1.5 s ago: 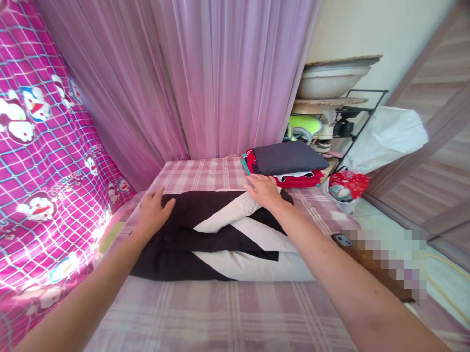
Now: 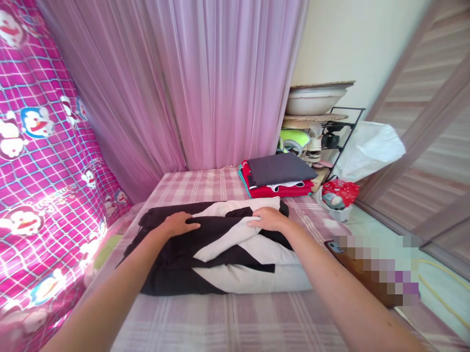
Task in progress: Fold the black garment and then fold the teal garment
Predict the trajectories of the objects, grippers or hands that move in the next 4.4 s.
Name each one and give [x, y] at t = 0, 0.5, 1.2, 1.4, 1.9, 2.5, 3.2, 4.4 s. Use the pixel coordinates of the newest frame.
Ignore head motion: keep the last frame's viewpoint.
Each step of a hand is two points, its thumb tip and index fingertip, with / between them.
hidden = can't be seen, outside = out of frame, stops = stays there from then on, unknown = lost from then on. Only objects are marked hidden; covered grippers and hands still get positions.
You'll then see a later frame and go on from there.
black garment with white panels: [219, 248] [217, 243] [214, 249] [216, 249] [217, 249] [211, 248] [206, 250] [218, 246]
left hand: [198, 225]/[192, 220] [178, 199]/[182, 191] [167, 222]/[169, 214] [163, 226]/[170, 221] [172, 213]/[178, 209] [203, 222]/[201, 212] [203, 221]/[201, 211] [183, 229]/[180, 217]
right hand: [247, 224]/[253, 225] [250, 208]/[252, 205] [233, 227]/[220, 218] [229, 223]/[216, 223] [240, 234]/[224, 230] [212, 209]/[213, 199] [245, 206]/[251, 201] [215, 231]/[217, 216]

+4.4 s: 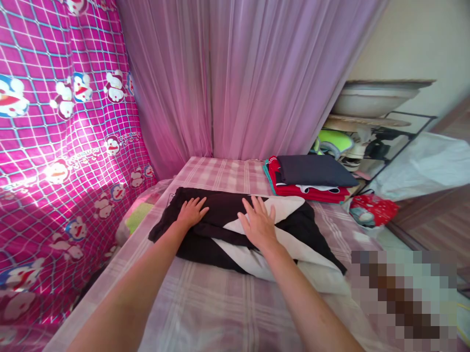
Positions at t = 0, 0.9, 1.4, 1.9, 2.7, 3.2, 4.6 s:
black garment with white panels: [239, 231] [241, 231] [240, 231] [241, 234] [228, 234] [227, 224] [292, 240]
left hand: [207, 208]/[205, 198] [178, 211]/[176, 204] unknown
right hand: [241, 216]/[243, 203] [232, 230]/[234, 219] [247, 234]/[245, 223] [243, 235]/[241, 223] [183, 193]/[178, 187] [198, 176]/[193, 174] [305, 200]/[305, 189]

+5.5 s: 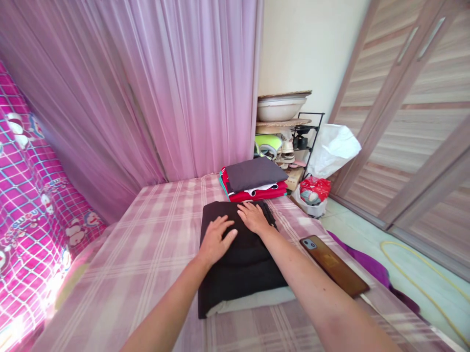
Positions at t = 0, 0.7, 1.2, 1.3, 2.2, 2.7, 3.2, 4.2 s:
black garment with white panels: [239, 256] [219, 266] [208, 277] [205, 281] [208, 273] [190, 282] [193, 279] [198, 268]
left hand: [235, 232]/[234, 224] [193, 243]/[170, 234] [188, 225]/[185, 217] [194, 228]/[191, 221] [188, 226]/[180, 227] [150, 258]/[141, 269] [163, 242]/[154, 241] unknown
right hand: [240, 210]/[238, 205] [218, 220]/[219, 212] [215, 234]/[216, 222] [216, 235]/[218, 224] [248, 255]/[254, 257] [229, 220]/[234, 221] [234, 242]/[242, 224] [220, 216]/[222, 219]

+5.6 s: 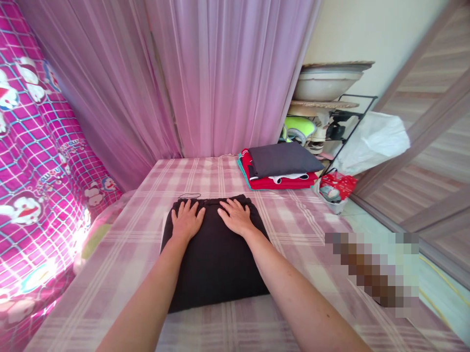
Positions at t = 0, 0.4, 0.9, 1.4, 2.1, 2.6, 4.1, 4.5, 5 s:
black garment with white panels: [216, 252] [216, 252] [218, 250] [215, 243] [216, 242] [220, 243] [217, 241] [220, 242] [212, 214]
left hand: [203, 209]/[198, 203] [200, 209]/[196, 202] [201, 211]/[196, 203] [200, 208]/[195, 200] [192, 236]/[190, 221] [152, 295]/[154, 298] [158, 255]/[160, 253] [172, 251]/[170, 242] [166, 225]/[164, 213]
right hand: [219, 208]/[220, 203] [224, 210]/[224, 205] [222, 212]/[222, 206] [233, 231]/[234, 216] [234, 230]/[233, 217] [279, 245]/[275, 242] [277, 249]/[274, 256] [268, 252]/[264, 258] [258, 221]/[259, 226]

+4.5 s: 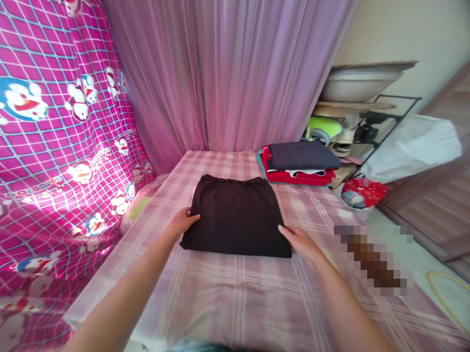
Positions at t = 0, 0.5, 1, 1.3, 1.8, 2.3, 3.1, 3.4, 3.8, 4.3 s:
black garment with white panels: [236, 217] [231, 194] [231, 202] [228, 204] [227, 204] [227, 201] [229, 199] stops
left hand: [200, 214]/[197, 209] [196, 195]/[195, 187] [216, 177]/[214, 169] [223, 179]/[219, 174] [222, 180]/[218, 176] [223, 180]/[219, 175] [225, 194]/[224, 185] [225, 194]/[224, 185] [226, 195]/[225, 186] [229, 196]/[227, 187]
right hand: [276, 226]/[272, 232] [271, 201]/[271, 207] [252, 181]/[254, 171] [234, 183]/[238, 177] [238, 186]/[240, 182] [261, 203]/[257, 197] [279, 224]/[277, 222] [280, 225]/[281, 228] [285, 212]/[281, 213] [248, 193]/[249, 185]

